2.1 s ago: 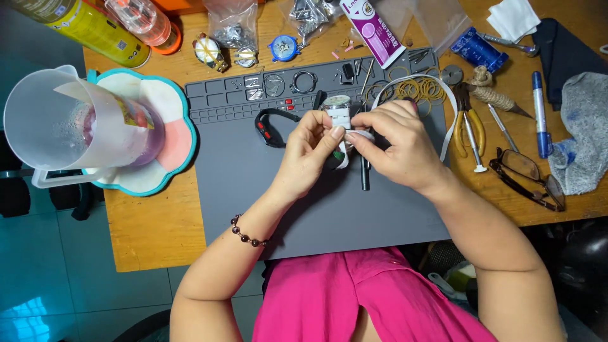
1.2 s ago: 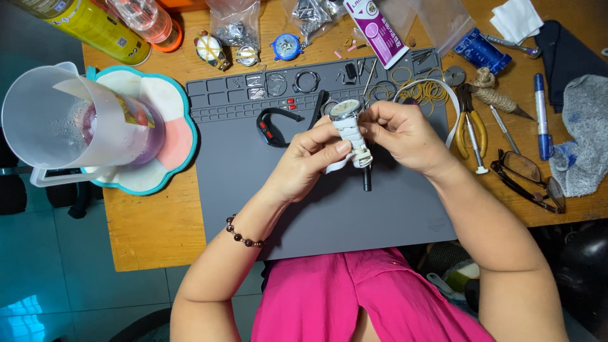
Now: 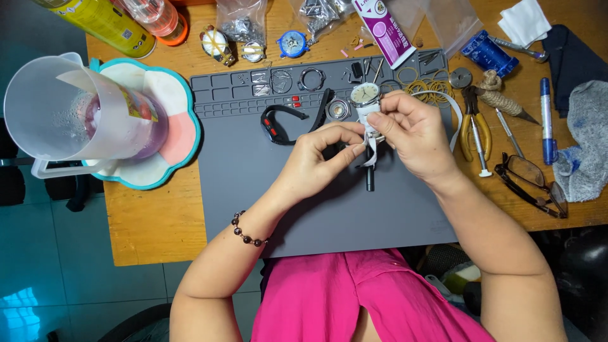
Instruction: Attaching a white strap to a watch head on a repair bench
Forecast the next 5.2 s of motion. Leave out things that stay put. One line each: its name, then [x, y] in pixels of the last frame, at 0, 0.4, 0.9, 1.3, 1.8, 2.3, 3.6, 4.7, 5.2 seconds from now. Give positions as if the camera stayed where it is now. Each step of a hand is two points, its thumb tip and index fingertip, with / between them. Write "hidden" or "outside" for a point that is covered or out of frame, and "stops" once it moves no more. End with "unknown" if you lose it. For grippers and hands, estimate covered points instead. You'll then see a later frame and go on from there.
white wristwatch: [368, 110] [365, 115] [346, 114] [329, 114] [331, 114] [249, 78] [359, 132] [374, 115] [373, 113]
white shoelace strap: [440, 95] [442, 96] [443, 97] [419, 98] [401, 96] [336, 186] [414, 181] stops
left hand: [364, 145]/[367, 146] [360, 139]/[356, 131] [357, 132]/[354, 126] [350, 134]/[345, 130] [347, 134]/[341, 139] [283, 93]/[277, 93] [358, 138]/[364, 136] [360, 142]/[364, 141] [356, 134]/[362, 131]
right hand: [372, 113]/[376, 116] [372, 118]/[374, 120] [374, 120]/[375, 115] [361, 133]/[357, 133] [366, 142]/[358, 136] [377, 259]/[338, 246] [364, 129]/[365, 132] [376, 109]/[373, 107] [377, 114]/[377, 109]

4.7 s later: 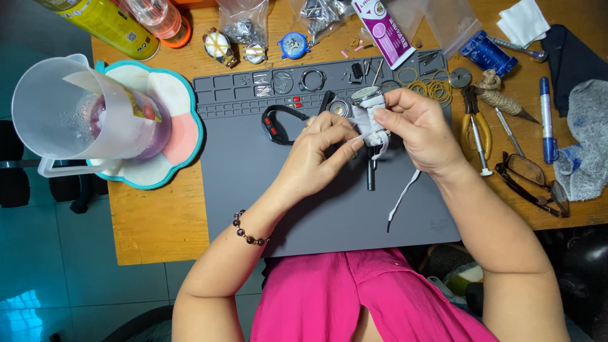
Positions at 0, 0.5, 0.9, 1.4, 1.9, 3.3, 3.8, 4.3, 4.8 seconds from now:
white wristwatch: [371, 115] [371, 112] [364, 116] [341, 118] [331, 111] [346, 128] [353, 137] [357, 153] [351, 136]
white shoelace strap: [410, 181] [409, 180] [405, 183] [387, 145] [356, 132] [385, 146] [387, 156] [388, 166] [390, 153]
left hand: [358, 142]/[361, 140] [354, 133]/[360, 130] [364, 140]/[366, 134] [337, 125]/[341, 132] [330, 119]/[331, 127] [352, 135]/[347, 143] [351, 153]/[346, 158] [353, 149]/[351, 157] [345, 135]/[350, 138]
right hand: [374, 109]/[371, 107] [375, 113]/[374, 108] [368, 122]/[368, 117] [372, 134]/[378, 128] [357, 135]/[358, 137] [398, 142]/[401, 126] [405, 161]/[412, 168] [406, 179]/[423, 176] [365, 161]/[361, 140]

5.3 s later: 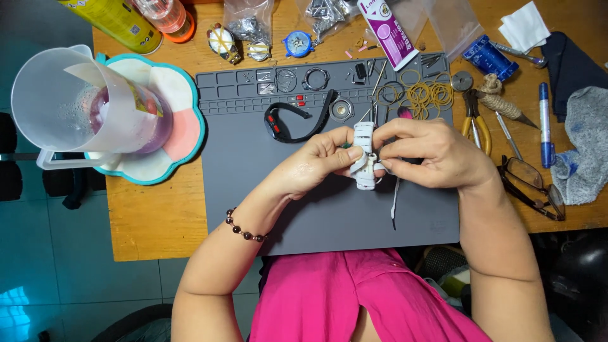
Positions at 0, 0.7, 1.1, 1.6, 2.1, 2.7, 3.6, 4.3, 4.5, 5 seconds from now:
white wristwatch: [364, 152] [349, 124] [346, 126] [340, 115] [322, 101] [349, 128] [352, 124] [377, 120] [373, 122] [365, 123]
white shoelace strap: [385, 167] [392, 148] [399, 168] [368, 126] [409, 119] [402, 90] [411, 90] [403, 85] [403, 85] [392, 87]
left hand: [364, 148]/[368, 151] [346, 125]/[353, 128] [346, 128]/[352, 132] [344, 131]/[338, 133] [322, 115]/[316, 120] [347, 135]/[343, 141] [353, 131]/[359, 128] [357, 137]/[364, 119] [361, 142]/[366, 128] [356, 136]/[355, 141]
right hand: [382, 158]/[380, 163] [394, 119]/[410, 80] [373, 136]/[372, 140] [352, 147]/[364, 140] [456, 131]/[442, 101] [379, 132]/[373, 118] [371, 134]/[362, 130] [382, 117]/[378, 133] [379, 121]/[376, 136] [368, 126]/[364, 134]

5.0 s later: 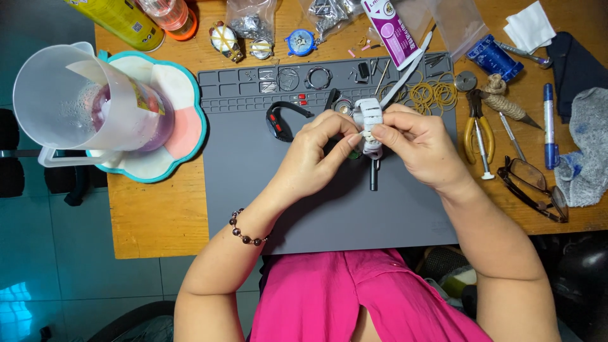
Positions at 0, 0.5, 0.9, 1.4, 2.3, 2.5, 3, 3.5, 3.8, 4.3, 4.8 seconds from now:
white wristwatch: [370, 123] [362, 120] [363, 115] [349, 108] [352, 126] [348, 125] [344, 120] [359, 141] [359, 139] [365, 113] [373, 120]
white shoelace strap: [397, 87] [392, 90] [392, 91] [385, 93] [379, 143] [384, 140] [393, 136] [382, 152] [376, 174] [359, 136] [355, 134]
left hand: [360, 137]/[359, 142] [362, 137]/[358, 138] [366, 135]/[367, 130] [354, 123]/[356, 116] [349, 133]/[356, 119] [348, 135]/[356, 118] [340, 132]/[347, 110] [354, 149]/[367, 126] [357, 155]/[366, 131] [365, 142]/[364, 119] [356, 139]/[359, 132]
right hand: [372, 126]/[367, 135] [368, 128]/[366, 140] [373, 126]/[359, 126] [356, 136]/[365, 132] [392, 142]/[393, 133] [400, 145]/[395, 138] [412, 161]/[403, 144] [383, 129]/[394, 145] [377, 118]/[385, 133] [370, 132]/[362, 124] [379, 124]/[374, 124]

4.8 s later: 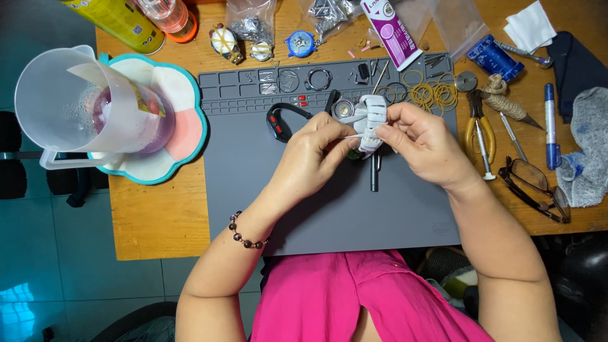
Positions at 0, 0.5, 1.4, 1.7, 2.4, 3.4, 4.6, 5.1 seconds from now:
white wristwatch: [371, 122] [370, 113] [347, 121] [354, 136] [349, 124] [343, 119] [347, 128] [359, 137]
white shoelace strap: [353, 136] [359, 141] [365, 138] [374, 140] [365, 148] [363, 141] [418, 110] [377, 145]
left hand: [355, 141]/[358, 134] [361, 141]/[359, 135] [344, 131]/[352, 126] [346, 141]/[356, 138] [354, 138]/[357, 132] [347, 138]/[346, 126] [339, 133]/[346, 129] [356, 140]/[362, 136]
right hand: [378, 126]/[373, 126] [375, 124]/[371, 119] [377, 145]/[366, 131] [384, 134]/[378, 138] [377, 140]/[378, 130] [365, 155]/[370, 134] [477, 80]/[483, 73] [380, 132]/[372, 134]

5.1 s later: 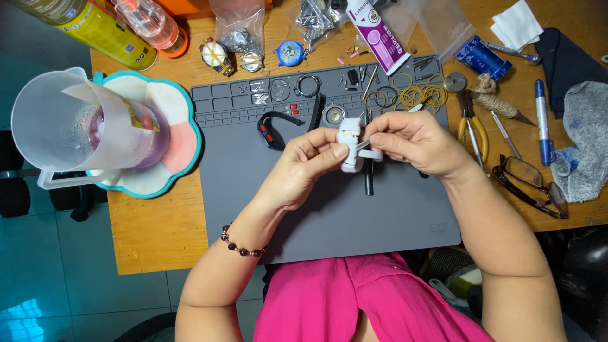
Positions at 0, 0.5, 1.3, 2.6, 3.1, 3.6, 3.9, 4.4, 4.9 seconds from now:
white wristwatch: [350, 143] [356, 143] [353, 142] [361, 139] [345, 128] [350, 131] [351, 139] [356, 141] [339, 131]
white shoelace strap: [369, 150] [371, 157] [376, 152] [369, 159] [371, 134] [360, 144] [353, 160] [364, 170] [369, 155]
left hand: [347, 147]/[353, 143] [354, 148]/[362, 143] [352, 145]/[356, 141] [355, 150]/[354, 141] [346, 141]/[349, 135] [354, 143]/[352, 135] [349, 143]/[359, 138] [340, 140]/[350, 140] [338, 140]/[344, 132]
right hand: [371, 138]/[363, 140] [356, 141]/[360, 146] [371, 143]/[366, 147] [369, 148]/[368, 146] [386, 118]/[378, 117] [364, 141]/[360, 144] [364, 149]/[358, 154] [377, 161]/[371, 164] [386, 157]/[380, 157]

